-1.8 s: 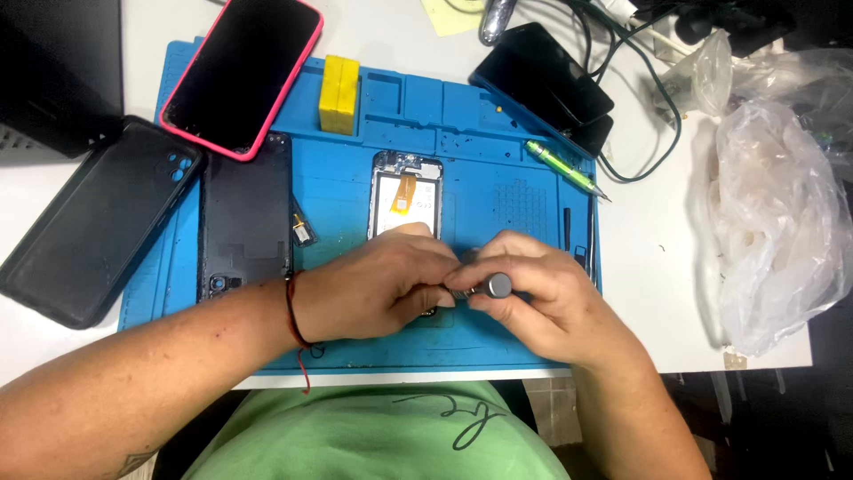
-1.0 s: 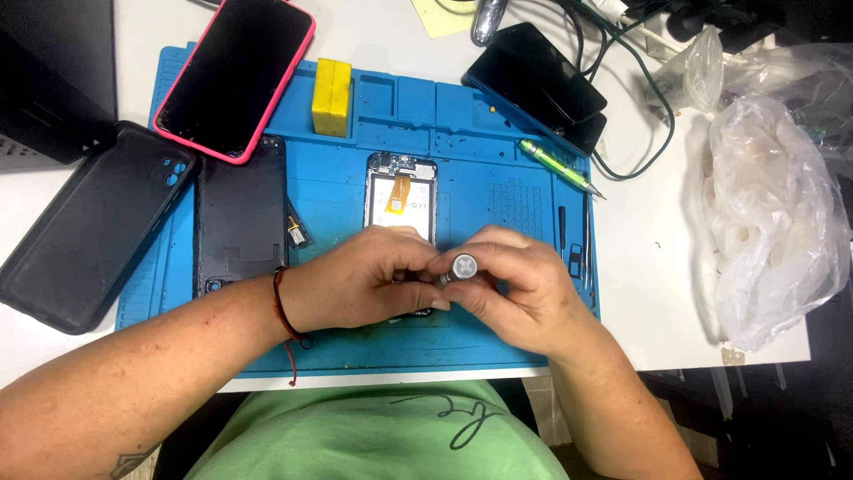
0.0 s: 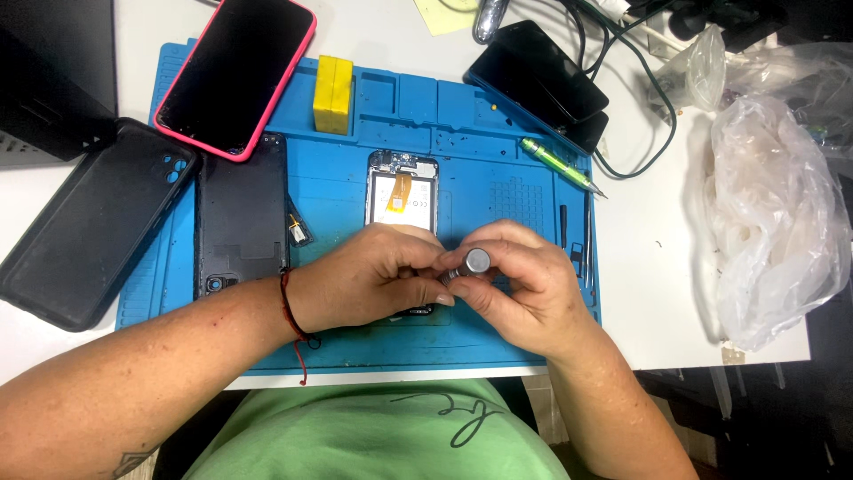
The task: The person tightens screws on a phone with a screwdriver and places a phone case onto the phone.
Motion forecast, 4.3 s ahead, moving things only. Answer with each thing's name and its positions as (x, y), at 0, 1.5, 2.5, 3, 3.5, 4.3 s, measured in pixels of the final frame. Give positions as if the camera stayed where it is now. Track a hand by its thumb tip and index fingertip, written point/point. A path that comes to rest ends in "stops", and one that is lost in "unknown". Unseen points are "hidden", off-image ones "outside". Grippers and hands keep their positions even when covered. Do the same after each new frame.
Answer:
silver precision screwdriver: (467, 267) (487, 279) (627, 258) (614, 267) (595, 278) (498, 272)
left hand: (447, 288)/(459, 282) (426, 279)/(446, 278) (413, 302)/(424, 300) (412, 307)/(420, 303) (412, 307)/(416, 303) (420, 313)/(408, 310)
right hand: (446, 279)/(448, 266) (441, 275)/(475, 279) (595, 251)/(593, 250) (577, 260)/(576, 260) (568, 275)/(572, 266) (480, 274)/(474, 264)

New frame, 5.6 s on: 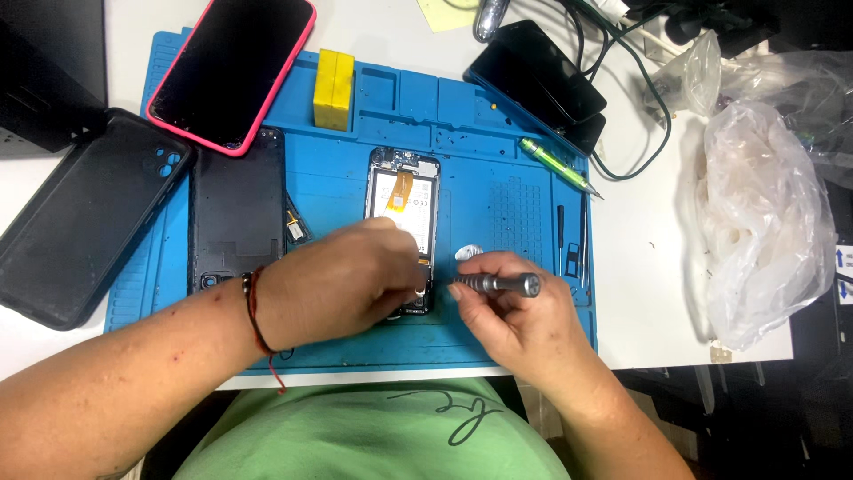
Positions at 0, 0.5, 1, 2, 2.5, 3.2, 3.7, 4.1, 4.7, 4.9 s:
silver precision screwdriver: (493, 283) (470, 271) (474, 264) (561, 234) (622, 209) (613, 239) (590, 249) (585, 251) (535, 273) (520, 277)
opened phone with exposed battery and orange flex cable: (401, 228) (402, 227) (407, 228) (409, 239) (387, 248) (402, 278) stops
left hand: (417, 291)/(418, 294) (444, 284)/(442, 277) (451, 288)/(465, 269) (380, 291)/(465, 256) (424, 313)/(446, 214) (437, 286)/(439, 200) (368, 377)/(436, 239) (369, 381)/(436, 243) (382, 376)/(440, 241) (385, 373)/(438, 248)
right hand: (453, 290)/(461, 278) (411, 275)/(467, 279) (447, 280)/(455, 262) (592, 210)/(567, 211) (640, 199)/(603, 174) (589, 235)/(593, 227) (559, 247)/(568, 238) (551, 249)/(560, 240) (507, 280)/(521, 265) (493, 285)/(510, 270)

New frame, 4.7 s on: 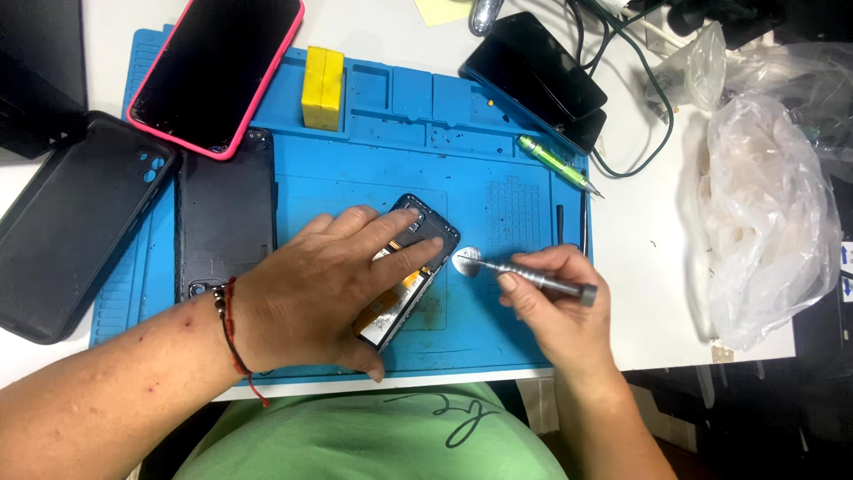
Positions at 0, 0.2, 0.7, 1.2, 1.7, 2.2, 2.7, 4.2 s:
silver precision screwdriver: (533, 277) (518, 281) (513, 281) (513, 282) (512, 285) (512, 285) (516, 287) (511, 280)
left hand: (376, 384)/(435, 246) (380, 381)/(433, 252) (397, 367)/(434, 262) (398, 364)/(432, 263) (397, 363)/(431, 264) (410, 360)/(442, 258) (432, 339)/(439, 251) (425, 320)/(439, 253)
right hand: (504, 284)/(518, 268) (490, 289)/(507, 273) (487, 289)/(504, 272) (487, 290)/(504, 271) (487, 291)/(505, 274) (486, 292)/(505, 274) (489, 290)/(504, 272) (481, 284)/(496, 269)

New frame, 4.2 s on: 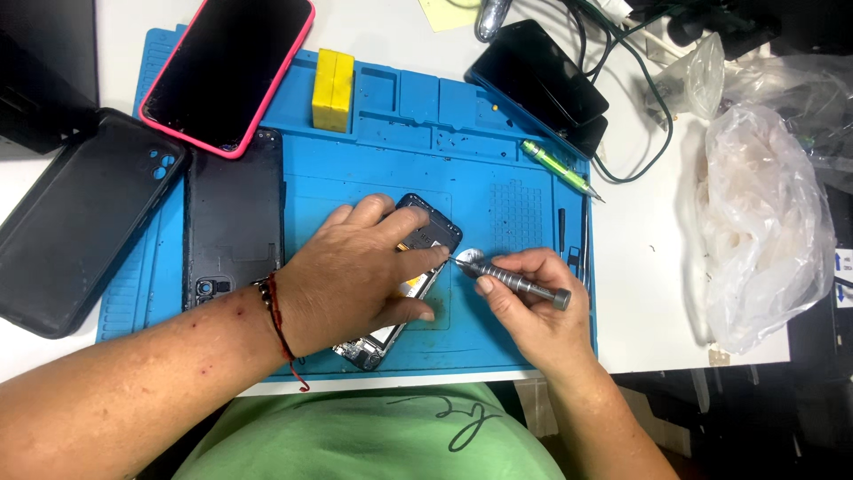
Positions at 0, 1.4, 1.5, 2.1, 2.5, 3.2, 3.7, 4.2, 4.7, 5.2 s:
silver precision screwdriver: (513, 280) (510, 290) (507, 290) (505, 293) (504, 292) (477, 277) (480, 259) (478, 253) (482, 259) (471, 249)
left hand: (429, 319)/(443, 253) (422, 318)/(438, 253) (423, 318)/(439, 253) (423, 319)/(438, 254) (422, 318)/(438, 253) (420, 283)/(434, 268) (448, 274)/(453, 267) (462, 272)/(462, 261) (460, 269)/(452, 275) (462, 271)/(460, 269)
right hand: (484, 284)/(499, 269) (481, 297)/(497, 280) (479, 297)/(494, 280) (477, 300)/(490, 282) (477, 298)/(490, 280) (433, 274)/(468, 280) (421, 261)/(477, 267) (443, 276)/(462, 246) (456, 273)/(454, 262) (461, 263)/(457, 248)

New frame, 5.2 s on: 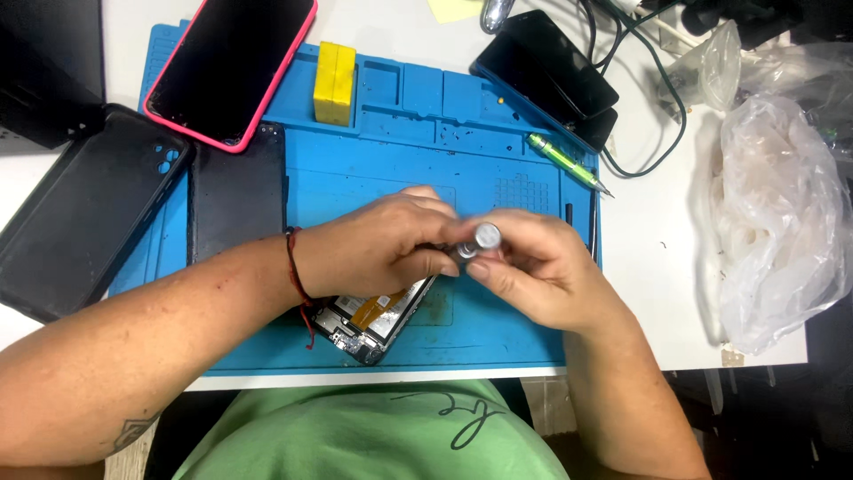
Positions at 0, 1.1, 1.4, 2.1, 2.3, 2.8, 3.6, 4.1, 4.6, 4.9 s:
silver precision screwdriver: (473, 245) (531, 231) (552, 218) (502, 256) (529, 242) (573, 216) (608, 261) (594, 264) (594, 265) (578, 275)
left hand: (465, 268)/(463, 266) (426, 257)/(444, 252) (420, 269)/(435, 264) (426, 280)/(433, 266) (426, 284)/(436, 265) (498, 263)/(511, 227) (419, 295)/(440, 224) (413, 295)/(434, 228) (413, 295)/(434, 228) (417, 292)/(438, 253)
right hand: (463, 260)/(458, 245) (515, 197)/(516, 221) (552, 189)/(544, 208) (481, 234)/(495, 253) (505, 221)/(514, 239) (554, 187)/(562, 206) (598, 261)/(597, 250) (586, 264)/(582, 253) (587, 264)/(583, 253) (566, 280)/(570, 268)

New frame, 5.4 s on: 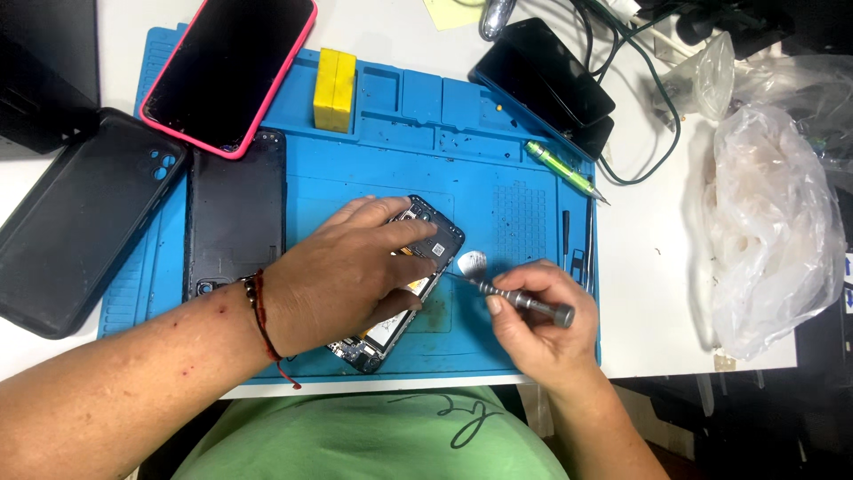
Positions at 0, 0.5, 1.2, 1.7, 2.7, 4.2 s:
silver precision screwdriver: (514, 296) (503, 303) (502, 303) (501, 305) (498, 306) (490, 264)
left hand: (413, 304)/(431, 270) (413, 305)/(432, 267) (413, 304)/(430, 269) (413, 305)/(431, 269) (413, 303)/(432, 269) (474, 279)/(458, 273)
right hand: (491, 301)/(500, 290) (481, 304)/(492, 293) (480, 305)/(491, 294) (479, 307)/(490, 294) (470, 313)/(478, 294) (460, 292)/(479, 251)

